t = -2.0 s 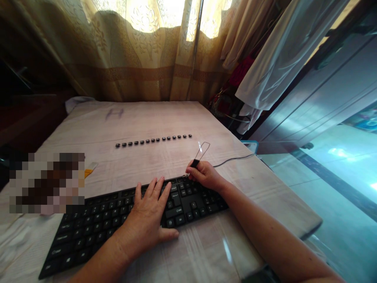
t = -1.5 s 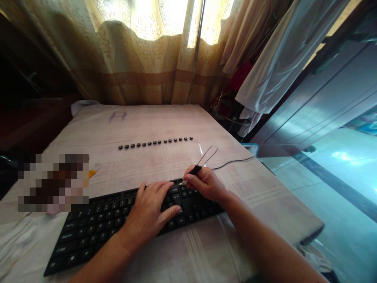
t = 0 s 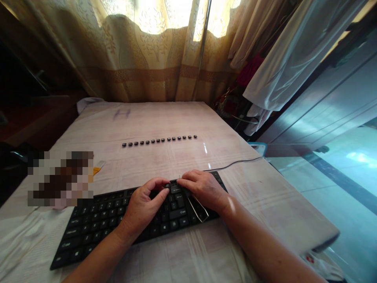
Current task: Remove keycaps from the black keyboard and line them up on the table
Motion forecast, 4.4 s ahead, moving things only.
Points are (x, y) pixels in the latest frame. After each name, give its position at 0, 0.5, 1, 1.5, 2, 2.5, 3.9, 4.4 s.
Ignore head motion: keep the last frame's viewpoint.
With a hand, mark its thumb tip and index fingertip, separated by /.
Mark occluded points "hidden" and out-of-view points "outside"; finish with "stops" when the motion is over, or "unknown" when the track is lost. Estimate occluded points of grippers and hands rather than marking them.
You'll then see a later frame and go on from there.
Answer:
wire keycap puller with black handle: (187, 195) (186, 204) stops
black keycap: (167, 186) (168, 185) (170, 190) (170, 190) (170, 190) (171, 190) (179, 181) (182, 174)
right hand: (184, 185)/(178, 183) (181, 186)/(173, 183) (173, 192)/(168, 188) (173, 192)/(169, 188) (173, 192)/(170, 188) (174, 191)/(170, 188) (182, 183)/(177, 179) (185, 175)/(181, 172)

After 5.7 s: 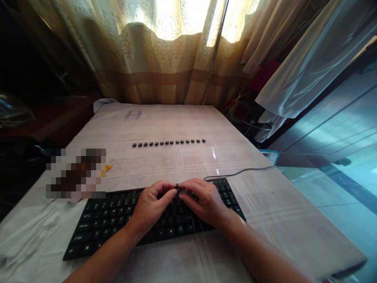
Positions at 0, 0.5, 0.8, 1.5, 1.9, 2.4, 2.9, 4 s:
black keycap: (177, 188) (179, 190) (179, 191) (199, 181) stops
right hand: (181, 194)/(179, 189) (183, 193)/(178, 190) (182, 194)/(180, 192) (204, 182)/(201, 180) (202, 185)/(199, 183) stops

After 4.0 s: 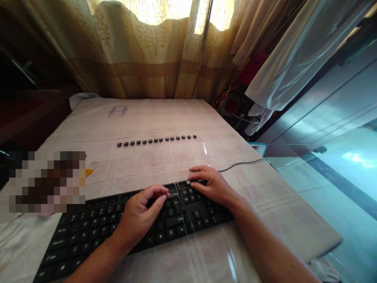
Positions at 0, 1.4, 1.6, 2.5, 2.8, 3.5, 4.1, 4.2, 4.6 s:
right hand: (193, 184)/(188, 181) (198, 186)/(188, 187) (194, 185)/(186, 185) (209, 175)/(204, 174) (212, 175)/(207, 174) (210, 177)/(203, 176) (197, 182)/(193, 178) (192, 184)/(189, 178) (189, 183)/(187, 182)

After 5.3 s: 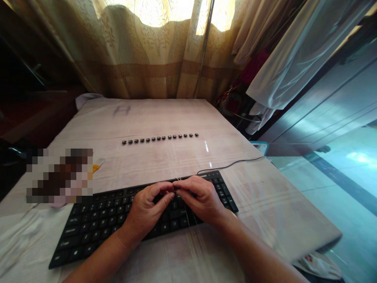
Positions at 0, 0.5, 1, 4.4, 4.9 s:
black keycap: (175, 189) (174, 191) (177, 189) (201, 133) (201, 133)
right hand: (179, 190)/(172, 187) (176, 194)/(175, 191) (177, 192)/(179, 191) (202, 135)/(199, 134) (202, 135)/(200, 132)

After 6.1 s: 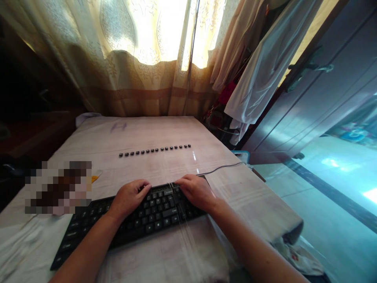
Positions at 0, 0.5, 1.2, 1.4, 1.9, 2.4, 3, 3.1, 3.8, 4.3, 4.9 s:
wire keycap puller with black handle: (176, 202) (177, 198) (201, 166) (201, 161) (204, 173) (201, 178) (200, 179) (200, 179) (201, 182) (198, 184) (195, 178)
right hand: (181, 186)/(174, 185) (175, 194)/(172, 193) (193, 171)/(193, 172) (194, 167)/(195, 164) (194, 172)/(194, 175) (188, 176)/(189, 177) (188, 176)/(188, 177) (188, 175)/(188, 177) (189, 178)/(187, 178) (186, 182)/(184, 181) (184, 178)/(184, 181)

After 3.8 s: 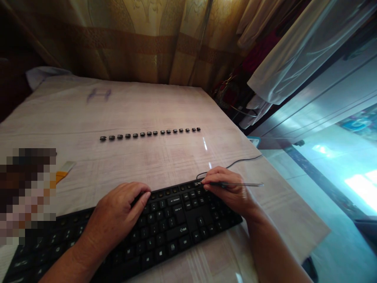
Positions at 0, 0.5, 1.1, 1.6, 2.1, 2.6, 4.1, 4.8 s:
wire keycap puller with black handle: (217, 184) (211, 185) (207, 177) (208, 173) (206, 174) (208, 170) (207, 179) (209, 163)
black keycap: (197, 184) (197, 184) (197, 184) (197, 184) (197, 184) (197, 184) (198, 186) (197, 172)
right hand: (206, 186)/(203, 185) (199, 188)/(196, 187) (196, 182)/(195, 185) (200, 178)/(196, 179) (197, 180)/(197, 185) (199, 177)/(198, 181) (200, 183)/(198, 186) (200, 166)/(198, 169)

